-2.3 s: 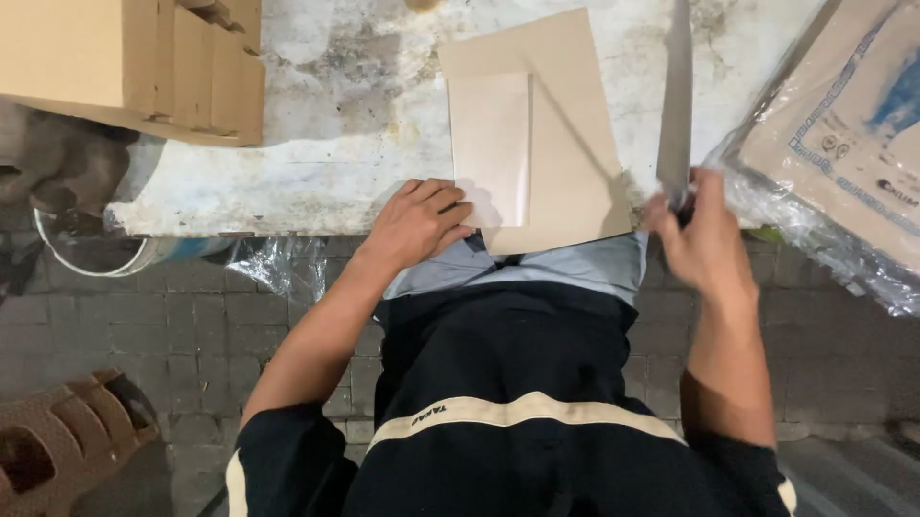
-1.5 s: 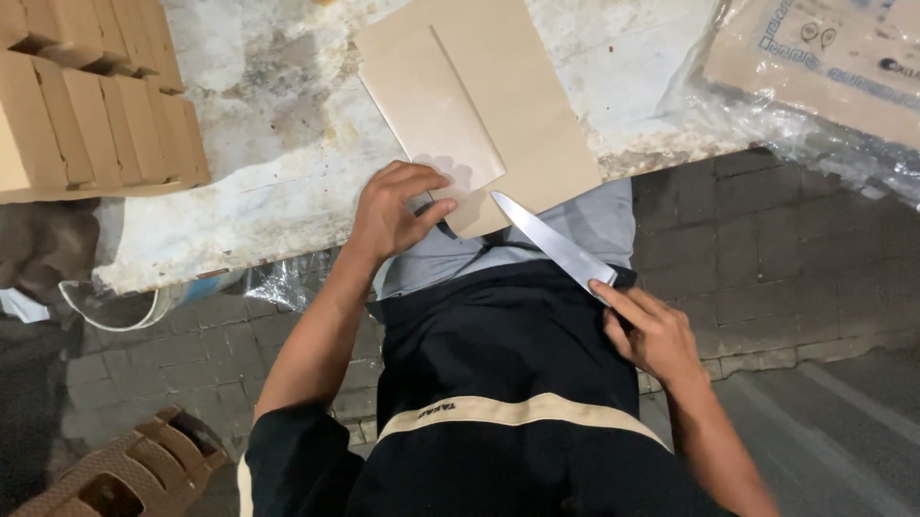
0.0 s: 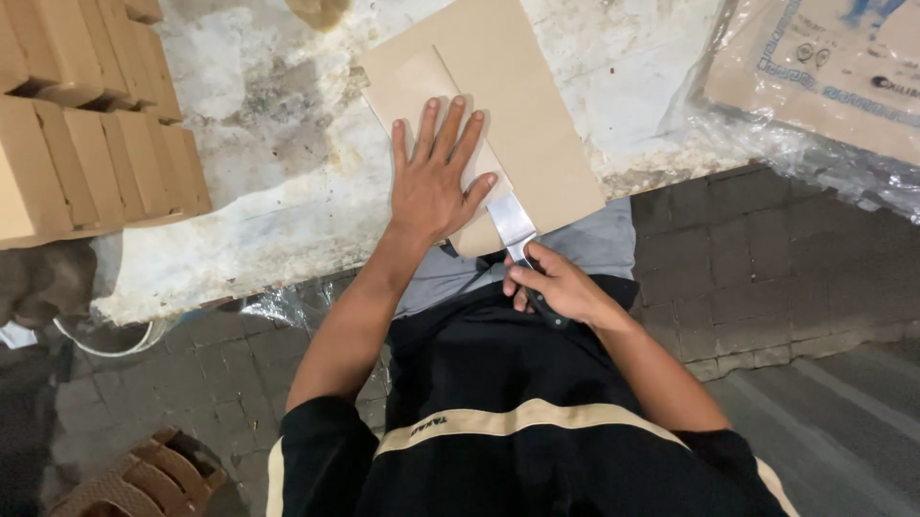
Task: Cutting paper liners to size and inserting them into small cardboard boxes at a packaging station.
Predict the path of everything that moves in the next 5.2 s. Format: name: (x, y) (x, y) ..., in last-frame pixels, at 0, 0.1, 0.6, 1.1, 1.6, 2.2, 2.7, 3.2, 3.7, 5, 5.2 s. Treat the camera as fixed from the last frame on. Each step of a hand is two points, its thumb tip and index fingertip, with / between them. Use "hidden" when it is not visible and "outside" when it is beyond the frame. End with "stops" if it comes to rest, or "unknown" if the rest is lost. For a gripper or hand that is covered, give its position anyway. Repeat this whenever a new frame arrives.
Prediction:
chef's knife with black handle: (509, 218) (511, 213) (521, 206) (544, 251) (518, 223) (541, 182) (597, 163) (607, 148) (595, 165) (572, 265) (568, 263)
brown paper liner strip: (424, 108) (423, 107) (429, 112) (458, 173) (469, 193) (467, 191) (464, 187) (459, 182) (471, 166) (462, 111) (459, 110)
left hand: (496, 173)/(480, 116) (494, 175)/(479, 116) (494, 177)/(478, 115) (522, 226)/(504, 164) (485, 164)/(476, 115) (486, 165)/(474, 114) (451, 183)/(419, 109) (355, 162)/(342, 142) (391, 175)/(388, 173) (464, 187)/(440, 172) (465, 187)/(440, 171)
right hand: (511, 269)/(517, 269) (512, 262)/(522, 267) (523, 259)/(538, 274) (554, 308)/(566, 318) (509, 276)/(516, 287) (530, 246)/(526, 246) (581, 252)/(601, 229) (595, 236)/(618, 210) (586, 247)/(605, 227) (602, 337)/(607, 312) (601, 333)/(602, 305)

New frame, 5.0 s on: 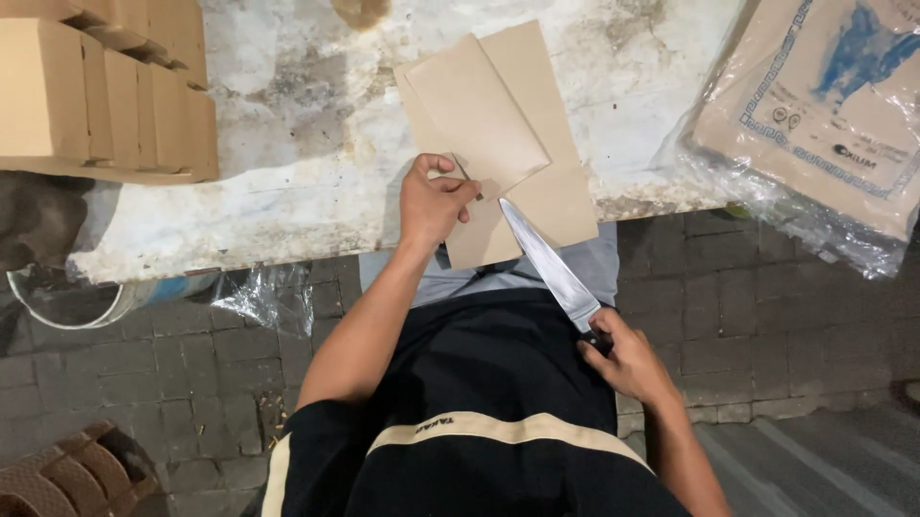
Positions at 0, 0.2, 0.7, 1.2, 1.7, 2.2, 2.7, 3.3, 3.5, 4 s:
chef's knife with black handle: (561, 280) (557, 278) (542, 239) (541, 228) (535, 220) (538, 216) (543, 215) (559, 229) (559, 238) (551, 215)
brown paper liner strip: (479, 118) (477, 116) (485, 135) (482, 127) (482, 123) (493, 121) (495, 122) (498, 140) (500, 161) (505, 164)
left hand: (472, 186)/(450, 170) (473, 186)/(451, 169) (478, 194)/(444, 155) (520, 175)/(520, 136) (536, 166)/(533, 120) (542, 181)/(541, 125) (542, 183)/(539, 122) (552, 213)/(544, 144) (535, 166)/(528, 109) (533, 155)/(530, 105)
right hand: (583, 352)/(590, 328) (582, 347)/(585, 321) (554, 313)/(562, 302) (545, 298)/(555, 289) (532, 287)/(542, 275) (529, 276)/(536, 270) (522, 261)/(530, 283) (543, 286)/(552, 302) (543, 293)/(552, 304) (532, 267)/(534, 277)

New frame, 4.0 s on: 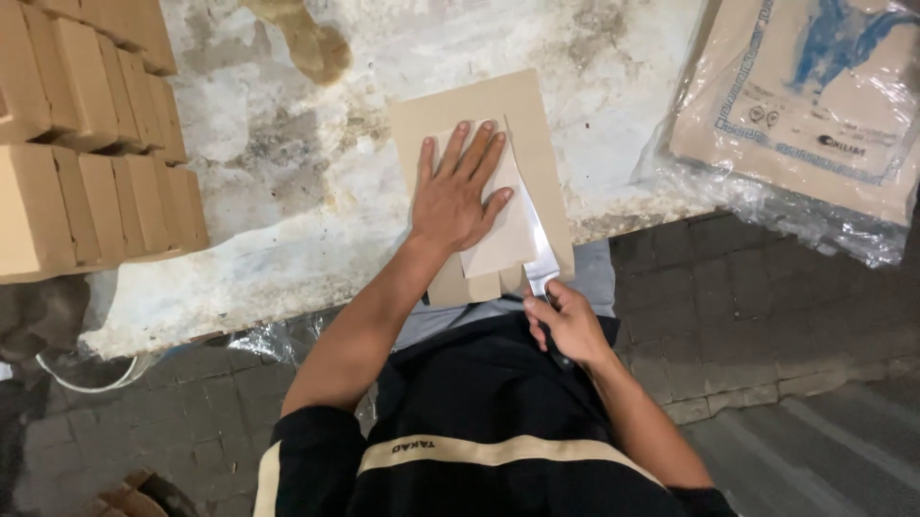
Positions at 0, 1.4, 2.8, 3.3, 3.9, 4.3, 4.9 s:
chef's knife with black handle: (536, 247) (531, 218) (447, 140) stops
brown paper liner strip: (486, 198) (484, 199) (374, 243) (453, 248) (453, 242) (446, 241) (357, 185)
brown paper liner strip: hidden hidden (445, 252) (543, 233) (471, 185) (212, 72) (181, 102)
brown paper liner strip: (463, 287) (463, 287) (463, 287) hidden hidden hidden (316, 269)
left hand: (511, 190)/(502, 139) (510, 193)/(504, 143) (330, 196)/(341, 197) (425, 206)/(435, 190) (421, 194)/(430, 196) (374, 222)/(379, 228) (255, 263)/(273, 270)
right hand: (525, 298)/(529, 308) (532, 265)/(539, 287) (508, 270)/(487, 245) (620, 234)/(626, 215) (566, 152)/(584, 121) (401, 20)/outside (399, 83)/(376, 111)

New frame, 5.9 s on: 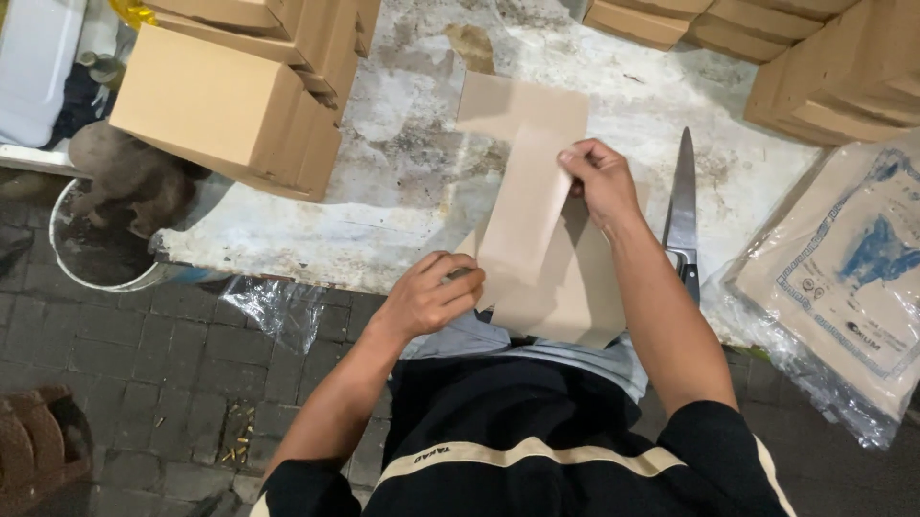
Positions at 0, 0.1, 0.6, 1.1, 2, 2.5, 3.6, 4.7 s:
large brown paper sheet: (575, 273) (575, 273) (575, 273) (575, 273) (589, 285) (592, 255) (589, 243) (587, 244)
brown paper liner strip: (529, 204) (530, 143) (538, 89) (589, 142) stops
brown paper liner strip: (496, 280) (497, 250) (480, 147) (519, 125) stops
left hand: (485, 286)/(477, 292) (468, 273)/(465, 280) (419, 154)/(404, 143) (517, 166)/(506, 139) (521, 323)/(530, 321) (516, 299)/(512, 290) (522, 272)/(505, 237) (526, 282)/(534, 255)
right hand: (563, 157)/(567, 155) (582, 135)/(585, 132) (569, 149)/(591, 136) (613, 302)/(627, 283) (612, 349)/(626, 344) (621, 326)/(650, 300) (612, 306)/(623, 302) (609, 305)/(632, 288)

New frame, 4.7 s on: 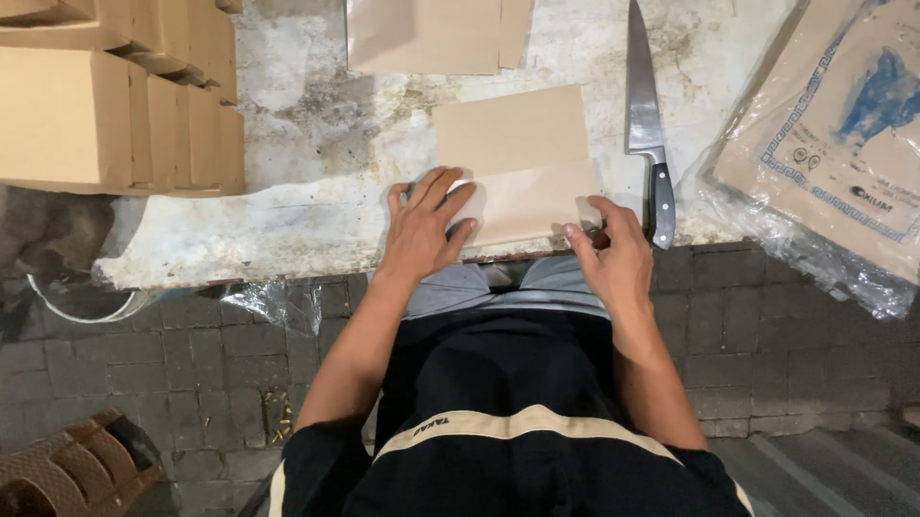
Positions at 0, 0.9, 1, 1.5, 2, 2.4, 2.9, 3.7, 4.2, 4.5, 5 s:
large brown paper sheet: (515, 165) (509, 172) (509, 172) (510, 169) (511, 162) (507, 152) (506, 146) (508, 148) (505, 151) (495, 169) (446, 168)
left hand: (473, 222)/(475, 189) (479, 238)/(470, 202) (481, 240)/(471, 203) (486, 252)/(471, 199) (477, 241)/(466, 183) (478, 230)/(463, 172) (474, 238)/(462, 168) (519, 225)/(468, 148) (459, 243)/(407, 159) (476, 259)/(477, 207) (493, 255)/(473, 212)
right hand: (567, 226)/(591, 201) (565, 221)/(580, 201) (566, 223)/(580, 202) (569, 223)/(589, 202) (577, 212)/(595, 191) (516, 222)/(531, 202) (549, 213)/(571, 177) (537, 213)/(552, 191) (538, 209)/(552, 189) (565, 194)/(553, 177) (647, 207)/(683, 169)

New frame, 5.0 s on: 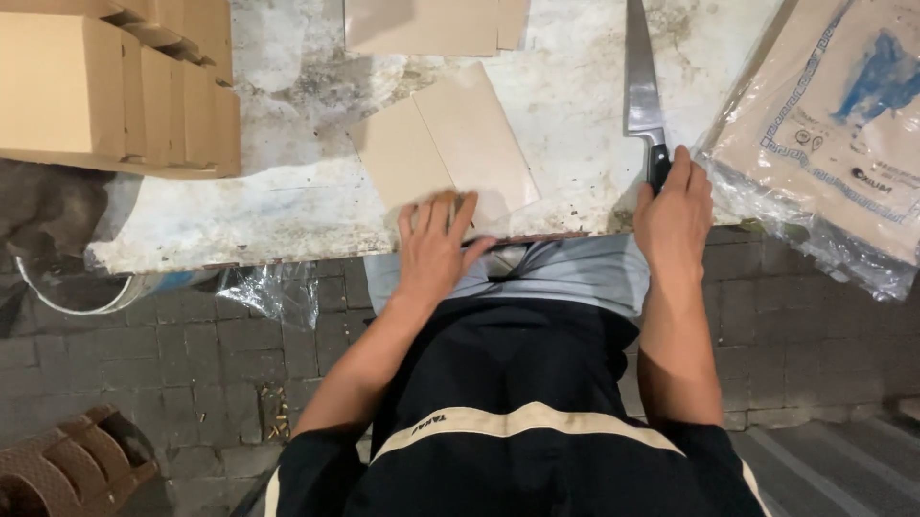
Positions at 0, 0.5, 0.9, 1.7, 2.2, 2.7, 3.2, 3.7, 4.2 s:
chef's knife with black handle: (644, 108) (649, 189) (585, 276) (556, 232) (562, 231) (568, 233) (564, 244) (566, 259) (567, 218)
large brown paper sheet: (446, 151) (448, 151) (463, 152) (469, 168) (474, 163) (473, 165) (482, 180) (487, 191) (487, 189)
left hand: (493, 239)/(473, 194) (482, 207)/(480, 203) (498, 182)/(499, 179) (563, 207)/(556, 154) (561, 210)/(555, 154) (561, 211)/(554, 152) (559, 232)/(561, 174) (557, 212)/(555, 158) (557, 211)/(553, 157)
right hand: (647, 190)/(683, 151) (641, 268)/(673, 225) (628, 346)/(621, 323) (564, 292)/(570, 261) (564, 279)/(557, 255) (576, 292)/(571, 272) (563, 296)/(558, 276) (559, 313)/(560, 286) (561, 284)/(562, 254)

